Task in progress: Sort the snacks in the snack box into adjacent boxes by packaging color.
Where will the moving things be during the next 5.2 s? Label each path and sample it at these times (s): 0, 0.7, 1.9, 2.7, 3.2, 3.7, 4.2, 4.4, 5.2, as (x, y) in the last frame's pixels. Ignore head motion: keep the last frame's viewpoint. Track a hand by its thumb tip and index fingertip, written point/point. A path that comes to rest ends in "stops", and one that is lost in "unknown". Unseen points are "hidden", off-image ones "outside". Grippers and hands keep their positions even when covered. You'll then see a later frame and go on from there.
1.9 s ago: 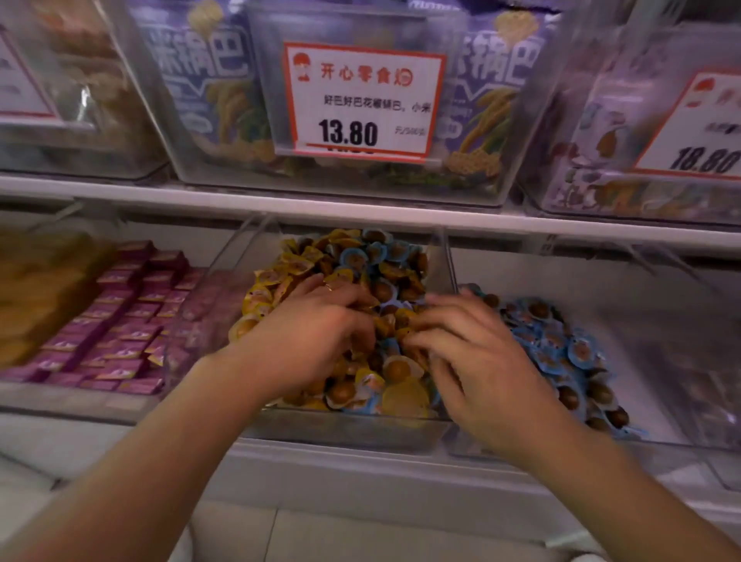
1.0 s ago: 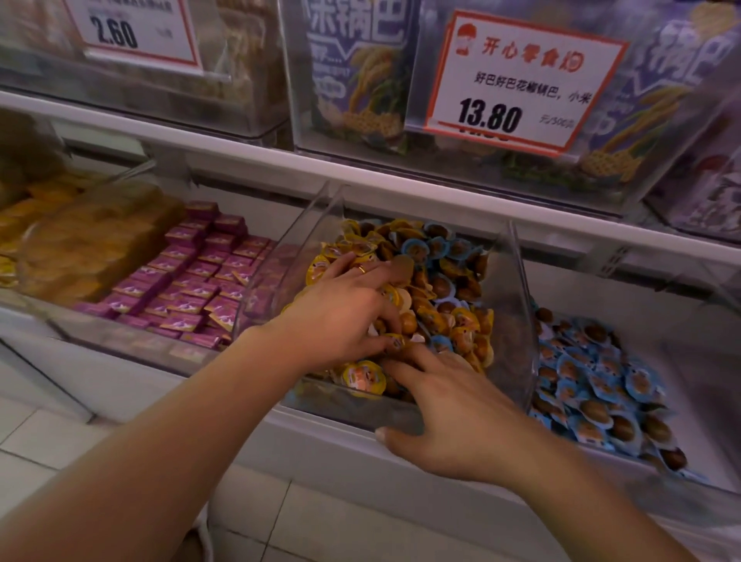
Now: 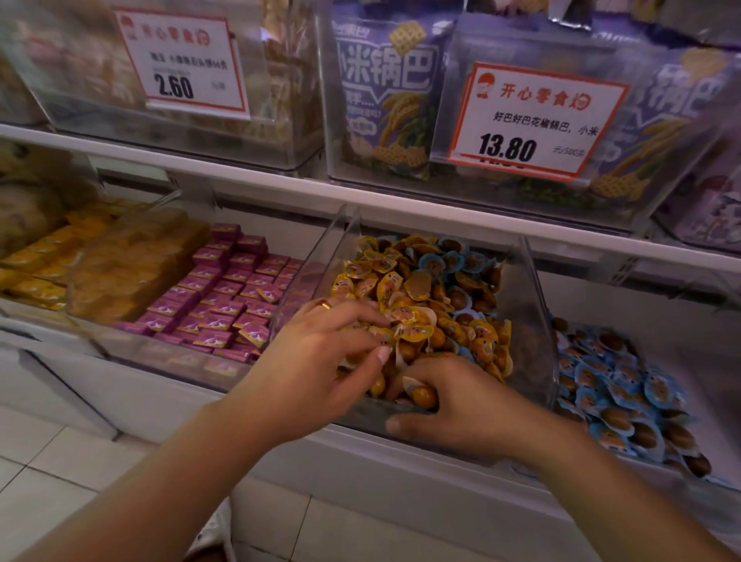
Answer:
handful of blue snack cups: (419, 393) (450, 371) (427, 308) (424, 290) (487, 321) (622, 391) hidden hidden hidden
left hand: (385, 347)/(384, 359) (415, 334)/(415, 351) (433, 294)/(425, 266) (413, 284)/(422, 276) (501, 329)/(498, 283) (498, 368)/(511, 347) (442, 377)/(454, 350) (448, 360)/(463, 324) (502, 417)/(501, 347)
right hand: (383, 424)/(395, 402) (406, 398)/(409, 379) (444, 287)/(414, 288) (468, 289)/(446, 272) (501, 268)/(453, 275) (612, 354)/(602, 343) (550, 354)/(535, 330) (539, 352)/(532, 318) (547, 352)/(532, 316)

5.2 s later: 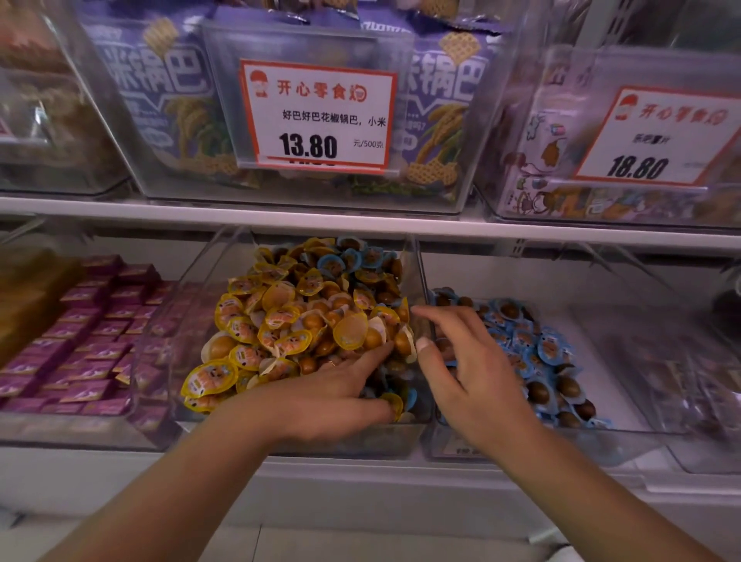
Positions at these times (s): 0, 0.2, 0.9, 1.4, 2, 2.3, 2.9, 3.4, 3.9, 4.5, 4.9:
handful of blue snack cups: hidden hidden (414, 396) (362, 355) (315, 335) (288, 324) (414, 328) (506, 352) hidden hidden hidden
left hand: (395, 411)/(398, 339) (397, 407)/(395, 360) (436, 415)/(428, 393) (387, 325)/(375, 342) (293, 276)/(347, 292) (276, 268)/(331, 279) (431, 316)/(430, 277) (539, 377)/(496, 255) (409, 347)/(423, 319) (339, 414)/(347, 370) (326, 404)/(334, 378)
right hand: (423, 339)/(412, 304) (423, 339)/(412, 305) (420, 340)/(412, 305) (435, 322)/(419, 304) (286, 343)/(291, 309) (322, 287)/(321, 299) (443, 283)/(383, 289) (474, 307)/(444, 308) (552, 264)/(530, 272) (391, 372)/(376, 366) (392, 366)/(380, 360)

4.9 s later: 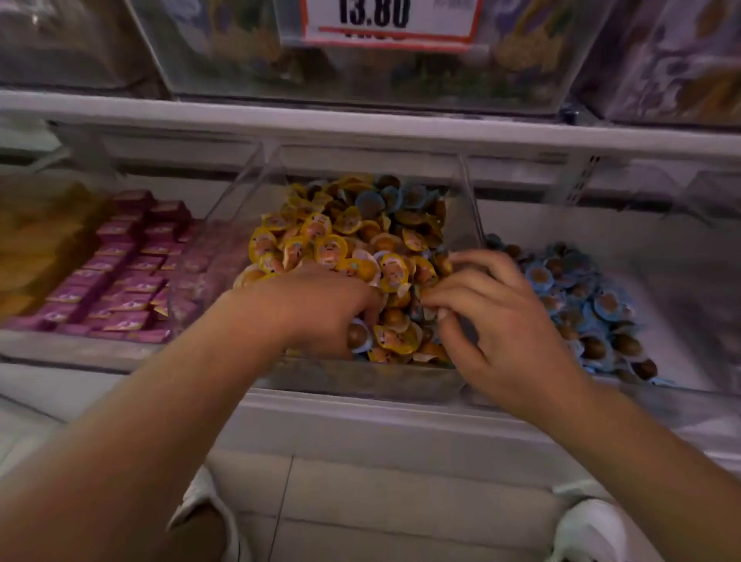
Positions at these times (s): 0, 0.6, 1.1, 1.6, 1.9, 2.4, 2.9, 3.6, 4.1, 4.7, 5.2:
blue snack cup: (358, 336) (269, 257) (235, 316) (293, 300) (331, 290) (399, 271) hidden hidden hidden hidden hidden
small bunch of blue snack cups: hidden hidden hidden hidden hidden hidden hidden hidden (449, 356) (404, 330) (374, 291)
left hand: (364, 346)/(372, 321) (292, 259)/(301, 243) (226, 310)/(248, 292) (282, 294)/(293, 286) (288, 291)/(298, 281) (411, 282)/(403, 190) (424, 323)/(404, 356) (420, 432)/(449, 365) (435, 408)/(453, 349) (427, 337)/(416, 339) (392, 290)/(389, 290)
right hand: (440, 308)/(425, 303) (333, 395)/(323, 363) (376, 383)/(350, 351) (391, 403)/(366, 373) (395, 384)/(400, 377) (416, 247)/(378, 258) (552, 281)/(546, 296) (496, 282)/(504, 320) (494, 284)/(502, 320) (496, 280)/(494, 311) (448, 243)/(429, 259)

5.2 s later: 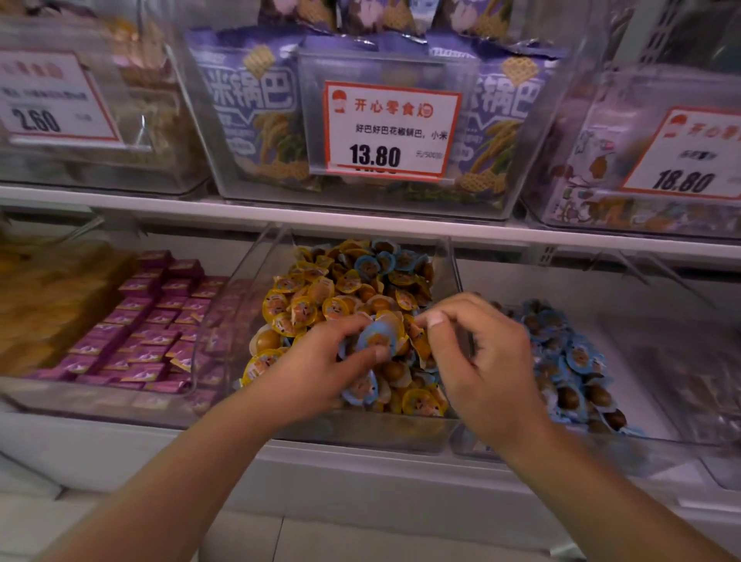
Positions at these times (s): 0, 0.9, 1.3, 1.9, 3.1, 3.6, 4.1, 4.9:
small bunch of blue snack cups: (373, 348) (506, 313) hidden hidden hidden hidden hidden hidden
handful of blue snack cups: (380, 260) (380, 260) (380, 260) hidden (372, 242) (356, 258) (378, 255) (411, 318)
blue snack cup: hidden hidden hidden hidden hidden hidden (334, 310) (357, 295)
left hand: (388, 347)/(386, 346) (411, 357)/(408, 303) (377, 327)/(392, 315) (323, 350)/(320, 300) (320, 334)/(326, 299) (357, 318)/(360, 288) (349, 316)/(350, 289) (368, 293)/(363, 268)
right hand: (434, 311)/(419, 323) (498, 281)/(488, 293) (594, 300)/(569, 309) (342, 261)/(387, 248) (357, 240)/(365, 235) (347, 272)/(351, 260) (363, 250)/(371, 244) (409, 285)/(389, 287)

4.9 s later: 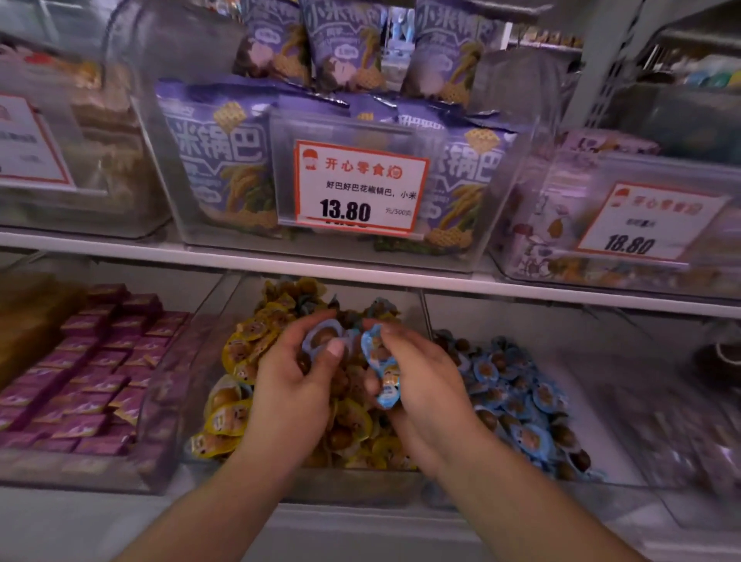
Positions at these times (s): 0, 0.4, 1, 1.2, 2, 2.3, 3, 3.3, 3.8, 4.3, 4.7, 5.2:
handful of blue snack cups: (381, 364) (423, 363) hidden hidden hidden hidden hidden hidden hidden hidden hidden hidden
handful of blue snack cups: hidden hidden hidden hidden (223, 438) (223, 438) (253, 420) (280, 380) (336, 380) (347, 363) (401, 401) hidden
blue snack cup: hidden hidden hidden hidden hidden hidden hidden hidden (297, 410) (317, 359) hidden hidden
left hand: (337, 338)/(332, 313) (399, 388)/(396, 323) (254, 363)/(277, 346) (199, 380)/(225, 353) (195, 376)/(221, 354) (196, 381)/(221, 360) (192, 376)/(217, 360) (276, 386)/(285, 342) (304, 408)/(300, 400) (316, 364)/(304, 349) (390, 385)/(380, 326) (376, 381)/(394, 362)
right hand: (379, 329)/(359, 331) (396, 333)/(386, 340) (467, 317)/(449, 313) (262, 402)/(257, 371) (298, 400)/(283, 361) (286, 450)/(244, 391) (280, 433)/(270, 408) (305, 367)/(300, 347) (340, 383)/(321, 359) (360, 343)/(351, 327) (376, 353)/(360, 353) (581, 390)/(569, 376)

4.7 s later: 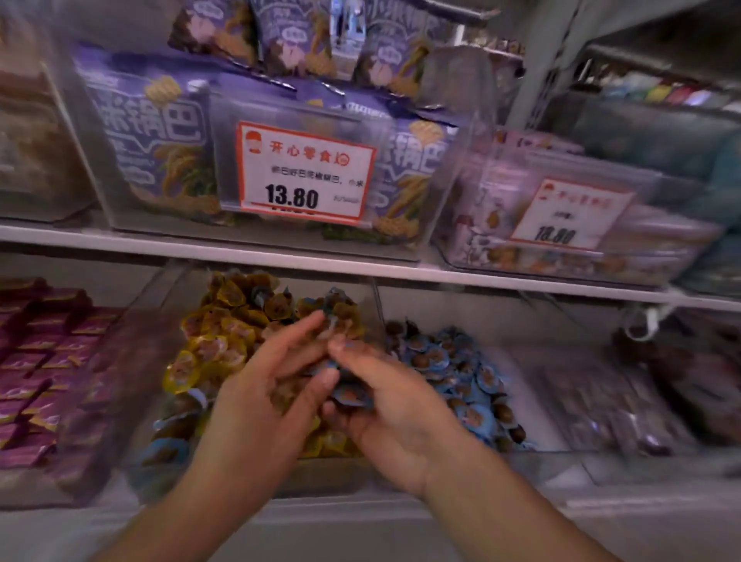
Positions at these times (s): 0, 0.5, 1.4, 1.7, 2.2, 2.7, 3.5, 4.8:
handful of blue snack cups: (174, 426) (174, 426) (174, 415) (190, 420) (261, 355) (229, 385) (179, 431) (122, 360)
left hand: (339, 372)/(329, 314) (327, 370)/(345, 350) (82, 396)/(112, 360) (71, 391)/(107, 360) (142, 385)/(173, 354) (156, 407)/(187, 383) (117, 390)/(161, 374) (115, 313)/(132, 324)
right hand: (325, 341)/(310, 342) (517, 371)/(508, 359) (149, 452)/(177, 426) (172, 453)/(188, 434) (242, 354)/(245, 352) (198, 441)/(199, 428) (155, 449)/(176, 429) (234, 409)/(218, 409)

